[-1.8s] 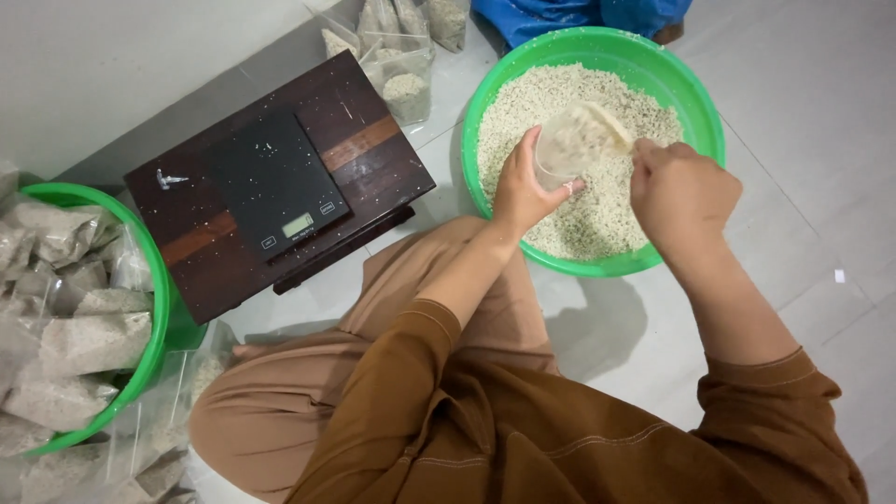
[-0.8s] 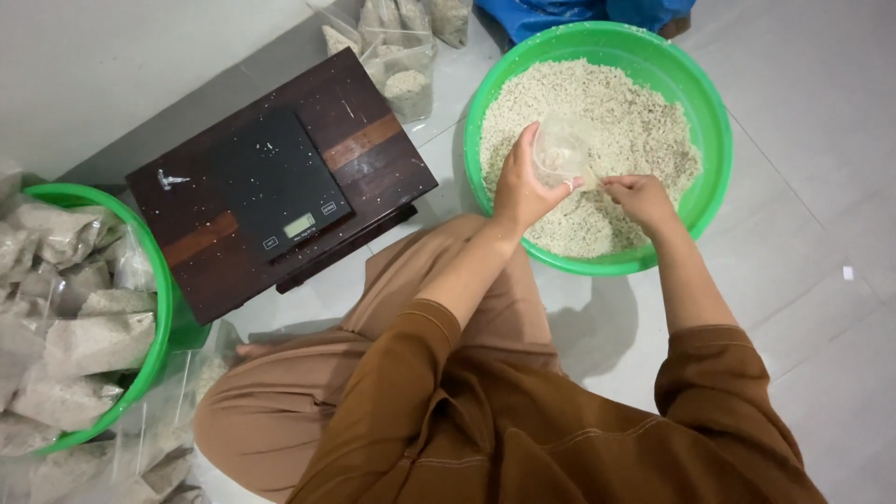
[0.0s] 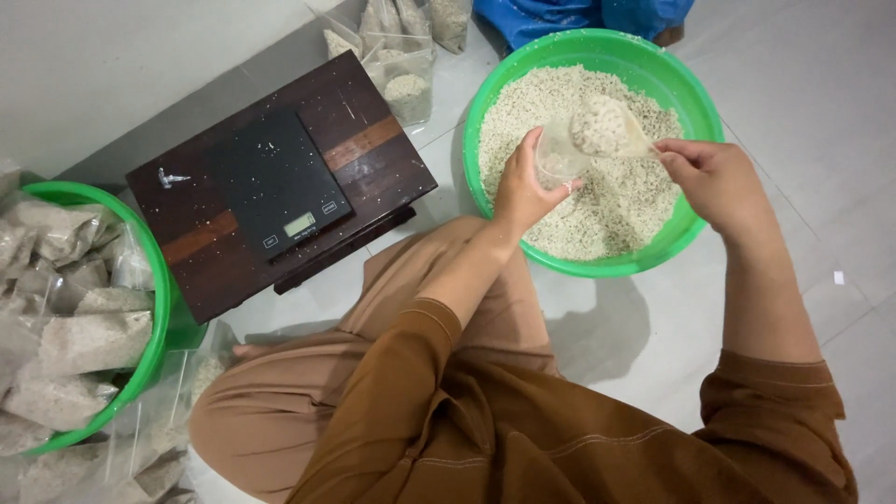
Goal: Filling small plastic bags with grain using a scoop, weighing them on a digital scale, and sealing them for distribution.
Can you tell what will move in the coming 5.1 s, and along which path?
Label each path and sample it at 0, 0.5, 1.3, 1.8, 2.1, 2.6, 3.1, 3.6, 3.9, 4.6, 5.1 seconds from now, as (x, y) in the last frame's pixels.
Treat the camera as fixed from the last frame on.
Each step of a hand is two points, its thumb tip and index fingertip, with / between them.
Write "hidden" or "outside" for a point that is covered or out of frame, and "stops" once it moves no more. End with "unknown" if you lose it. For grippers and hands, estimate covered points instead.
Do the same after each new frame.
clear zip bag of grain: (560, 154) (562, 154) (564, 154) (564, 152) (562, 155) (564, 156) (563, 152) (567, 161) (567, 151) (582, 137) (572, 166)
cream plastic scoop: (620, 133) (599, 135) (595, 178) (655, 137) (624, 134) (602, 136) (585, 204) (590, 207) (594, 210) (603, 216) (603, 216)
left hand: (578, 186)/(539, 127) (579, 184)/(537, 128) (583, 186)/(534, 120) (580, 188)/(539, 124) (578, 187)/(539, 126) (581, 187)/(541, 126) (582, 186)/(538, 123) (537, 161)/(551, 130) (584, 190)/(531, 120) (583, 194)/(547, 137) (550, 140)/(556, 127)
right hand: (670, 161)/(661, 153) (650, 170)/(642, 156) (614, 183)/(609, 181) (689, 159)/(681, 155) (671, 160)/(667, 156) (647, 171)/(640, 149) (614, 205)/(613, 207) (589, 183)/(592, 176) (615, 153)/(614, 152) (650, 134)/(649, 136) (625, 148)/(625, 151)

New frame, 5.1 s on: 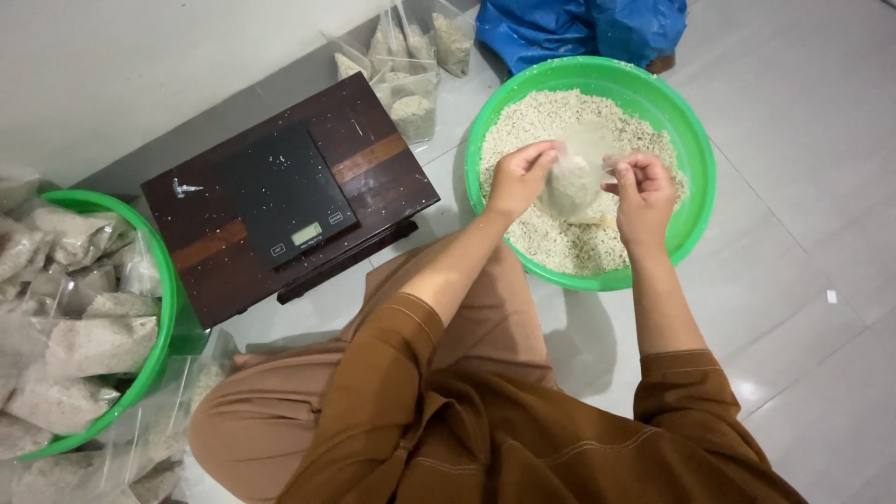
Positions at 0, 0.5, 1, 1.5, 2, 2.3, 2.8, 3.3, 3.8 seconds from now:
clear zip bag of grain: (574, 178) (573, 166) (565, 179) (347, 172) (245, 215) (249, 214) (250, 204) (255, 201) (243, 209)
left hand: (554, 153)/(559, 141) (554, 143)/(560, 136) (566, 156)/(567, 150) (328, 142)/(329, 143) (229, 205)/(198, 177) (243, 202)/(204, 170) (209, 190)/(204, 178) (239, 202)/(214, 179) (223, 338)/(190, 326)
right hand: (625, 161)/(625, 164) (625, 153)/(624, 155) (617, 158)/(628, 149) (423, 112)/(425, 106) (294, 179)/(265, 147) (288, 177)/(265, 143) (295, 143)/(288, 141) (296, 168)/(271, 144) (414, 221)/(409, 194)

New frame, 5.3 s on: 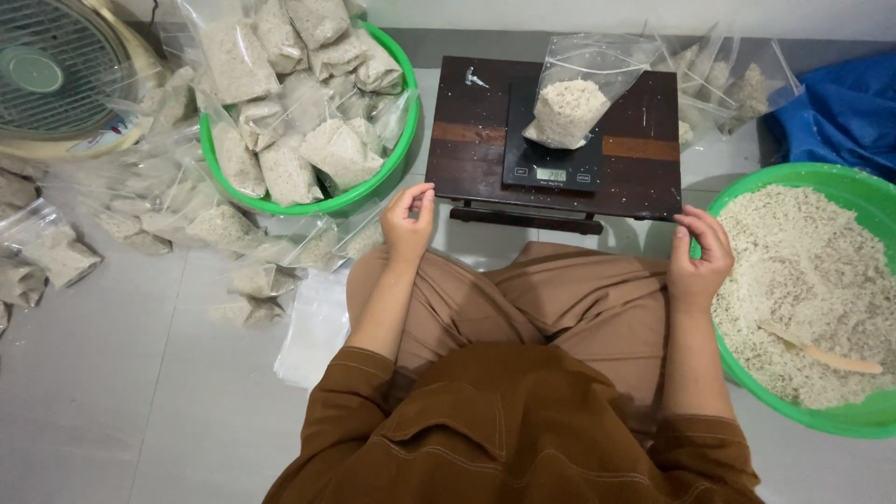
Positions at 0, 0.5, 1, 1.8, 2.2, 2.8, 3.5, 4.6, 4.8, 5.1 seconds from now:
clear zip bag of grain: (571, 105) (570, 106) (642, 101) (818, 239) (799, 257) (804, 254) (816, 264) (805, 263) (800, 263) (805, 258)
cream plastic scoop: (815, 351) (815, 351) (815, 351) (785, 331) (863, 316) (830, 316) outside (830, 324) (774, 319) (786, 336)
left hand: (430, 193)/(432, 187) (535, 104)/(526, 62) (666, 145)/(594, 70) (807, 277)/(818, 211) (785, 286)/(796, 227) (796, 295)/(796, 228) (787, 294)/(790, 232) (784, 296)/(779, 228) stops
right hand: (680, 226)/(676, 220) (644, 83)/(650, 59) (685, 108)/(683, 102) (796, 359)/(790, 360) (877, 357)/(868, 360) (832, 350)/(820, 353) outside (849, 362)/(838, 369) (786, 349)/(779, 357) (810, 292)/(840, 279)

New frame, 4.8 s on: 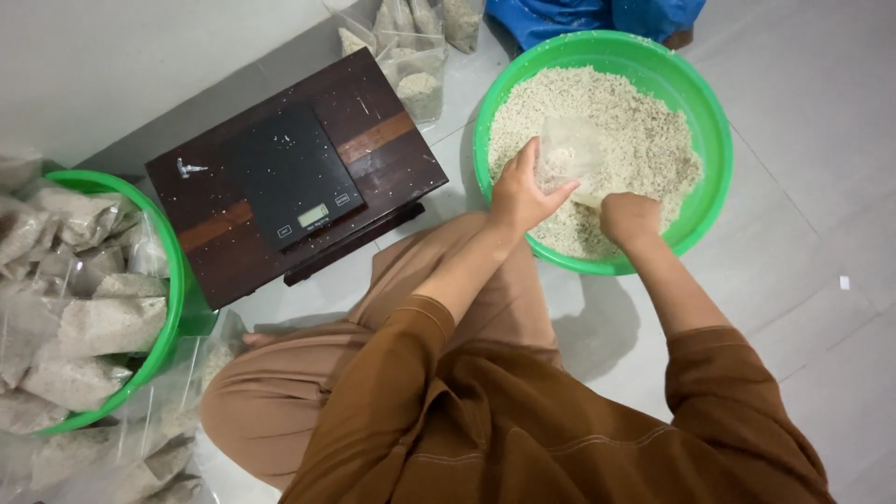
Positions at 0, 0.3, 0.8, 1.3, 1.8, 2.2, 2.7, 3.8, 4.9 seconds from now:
clear zip bag of grain: (567, 154) (564, 152) (518, 145) (265, 164) (261, 168) (259, 168) (259, 168) (258, 131) (548, 151)
cream plastic scoop: (588, 202) (574, 248) (574, 248) (574, 248) (574, 248) (574, 248) (574, 248) (574, 248) (599, 184)
left hand: (575, 187)/(536, 136) (576, 186)/(536, 134) (474, 130)/(481, 117) (214, 169)/(215, 153) (223, 198)/(220, 166) (186, 306)/(170, 282) (208, 335)/(206, 317) (302, 142)/(221, 145) (500, 136)/(525, 123)
right hand: (618, 211)/(619, 218) (583, 178)/(594, 155) (558, 124)/(554, 120) (314, 109)/(308, 108) (316, 156)/(272, 136) (404, 180)/(374, 156) (443, 185)/(422, 172) (584, 161)/(578, 143) (618, 208)/(619, 207)

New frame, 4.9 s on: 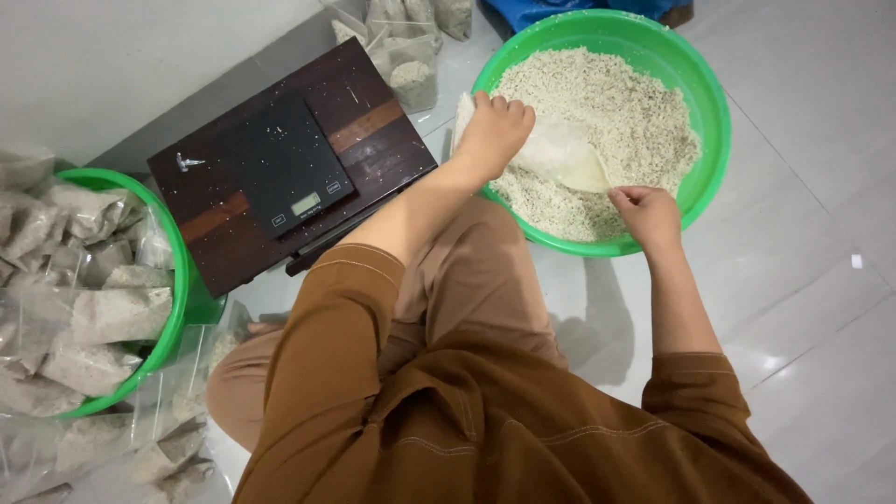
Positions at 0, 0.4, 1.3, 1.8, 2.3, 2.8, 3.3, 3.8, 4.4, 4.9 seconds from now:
clear zip bag of grain: (539, 143) (550, 141) (532, 140) (527, 144) (527, 130) (539, 106) (530, 136) (276, 172) (236, 173) (243, 167)
cream plastic scoop: (591, 174) (591, 174) (591, 167) (587, 168) (590, 167) (583, 209) stops
left hand: (492, 130)/(515, 116) (521, 125)/(528, 110) (490, 129)/(505, 108) (493, 110)/(501, 119) (474, 141)/(502, 97) (546, 159)/(511, 98) (556, 177)/(507, 110) (241, 174)/(242, 160) (225, 202)/(215, 172) (221, 202)/(211, 177)
right hand: (614, 198)/(616, 196) (616, 196)/(619, 198) (617, 192)/(621, 194) (612, 196)/(614, 194) (615, 193)/(620, 190) (609, 170)/(612, 154) (572, 119)/(574, 119) (331, 124)/(327, 119) (282, 150)/(249, 137) (304, 149)/(270, 129)

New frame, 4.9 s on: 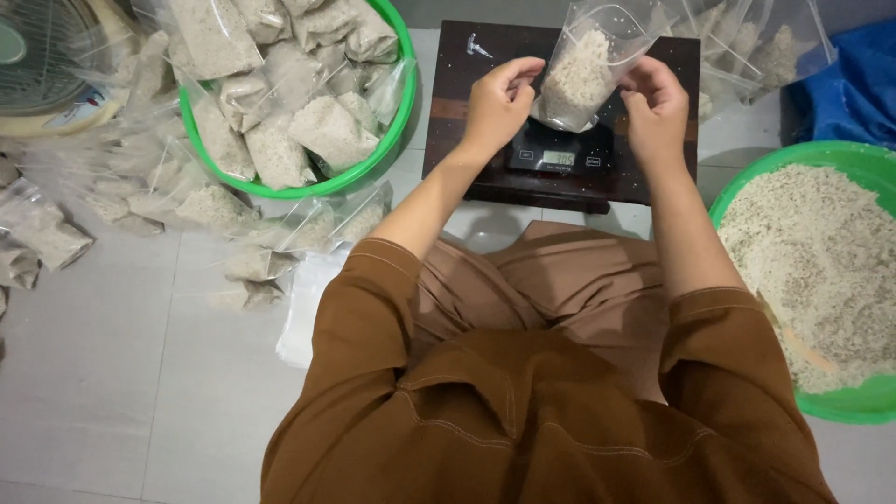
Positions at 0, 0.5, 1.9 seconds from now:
clear zip bag of grain: (581, 76) (574, 77) (538, 215)
left hand: (526, 89)/(540, 63) (445, 169)/(460, 158) (556, 192)/(549, 184)
right hand: (629, 98)/(627, 61) (679, 201)/(679, 181) (564, 191)/(572, 189)

